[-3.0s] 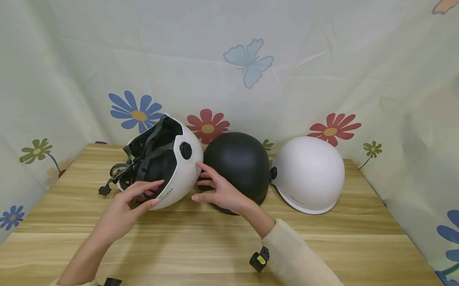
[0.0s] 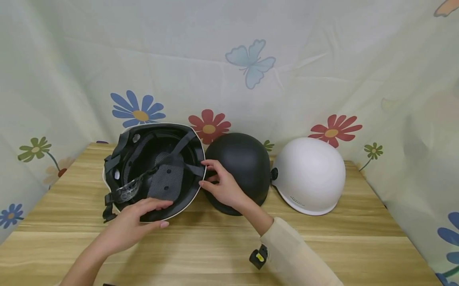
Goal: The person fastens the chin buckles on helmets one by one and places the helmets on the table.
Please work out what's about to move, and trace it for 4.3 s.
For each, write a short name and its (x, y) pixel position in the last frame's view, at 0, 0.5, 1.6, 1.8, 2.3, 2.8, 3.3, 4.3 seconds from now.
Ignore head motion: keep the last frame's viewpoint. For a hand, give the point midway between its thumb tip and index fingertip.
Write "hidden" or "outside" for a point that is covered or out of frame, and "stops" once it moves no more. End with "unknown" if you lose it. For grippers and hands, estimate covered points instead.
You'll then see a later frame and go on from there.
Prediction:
left hand: (169, 211) (168, 212) (124, 183) (109, 174) (98, 163) (104, 163) stops

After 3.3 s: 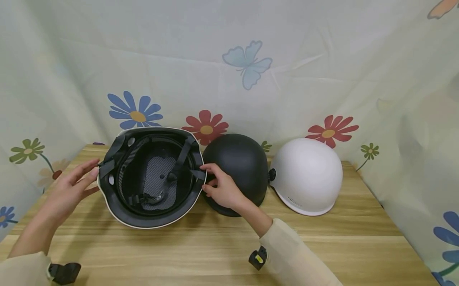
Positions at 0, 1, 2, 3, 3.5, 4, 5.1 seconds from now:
left hand: (100, 164) (100, 166) (92, 162) (100, 162) (98, 158) (105, 168) (105, 175)

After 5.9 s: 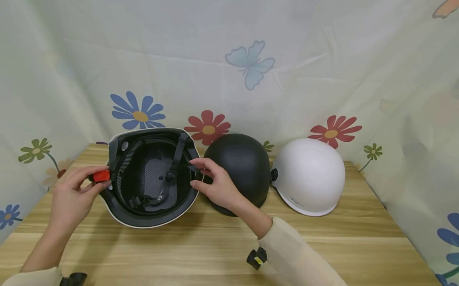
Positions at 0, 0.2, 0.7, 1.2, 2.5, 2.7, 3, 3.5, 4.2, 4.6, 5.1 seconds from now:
white helmet with red chin buckle: (151, 177) (152, 177) (154, 179) (159, 180) (159, 182) (159, 182) (159, 182) (160, 182) (159, 182) stops
left hand: (106, 175) (106, 176) (108, 178) (112, 180) (114, 184) stops
right hand: (188, 172) (181, 180) (172, 192) (168, 198) (154, 205) (151, 207) (147, 210) (152, 204) (155, 204) (155, 204) (160, 198)

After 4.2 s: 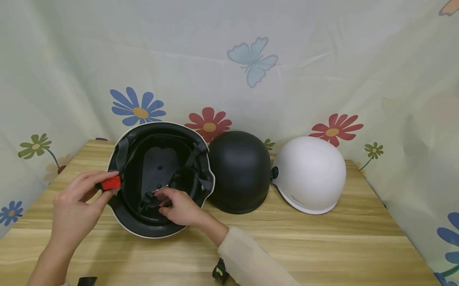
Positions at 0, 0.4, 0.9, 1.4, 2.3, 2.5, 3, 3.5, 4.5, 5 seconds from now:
white helmet with red chin buckle: (160, 179) (160, 179) (158, 176) (153, 172) (153, 168) stops
left hand: (114, 182) (114, 182) (113, 182) (110, 181) (113, 181) (114, 181) (116, 181) (124, 181) (140, 185) (144, 186)
right hand: (155, 201) (156, 201) (160, 195) (170, 195) (187, 190) (189, 188) (191, 188) (194, 188) stops

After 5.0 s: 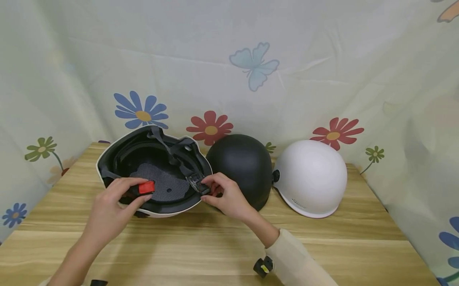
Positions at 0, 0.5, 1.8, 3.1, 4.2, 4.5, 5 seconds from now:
left hand: (147, 189) (153, 188) (166, 192) (164, 192) (159, 194) (152, 197) (125, 196)
right hand: (199, 191) (192, 185) (181, 194) (182, 190) (186, 185) (194, 184) (199, 184)

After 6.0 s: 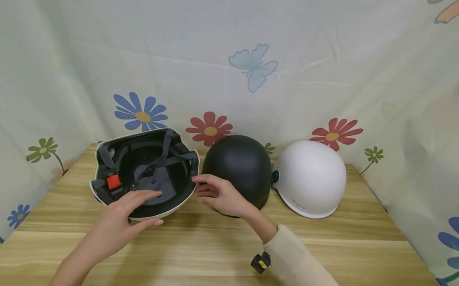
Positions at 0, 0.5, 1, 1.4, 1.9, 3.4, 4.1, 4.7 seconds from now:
white helmet with red chin buckle: (146, 172) (143, 171) (138, 168) (139, 168) (157, 169) (148, 164) (141, 163) (147, 170)
left hand: (160, 205) (162, 205) (155, 198) (143, 183) (126, 176) (106, 174) (100, 175) (106, 183)

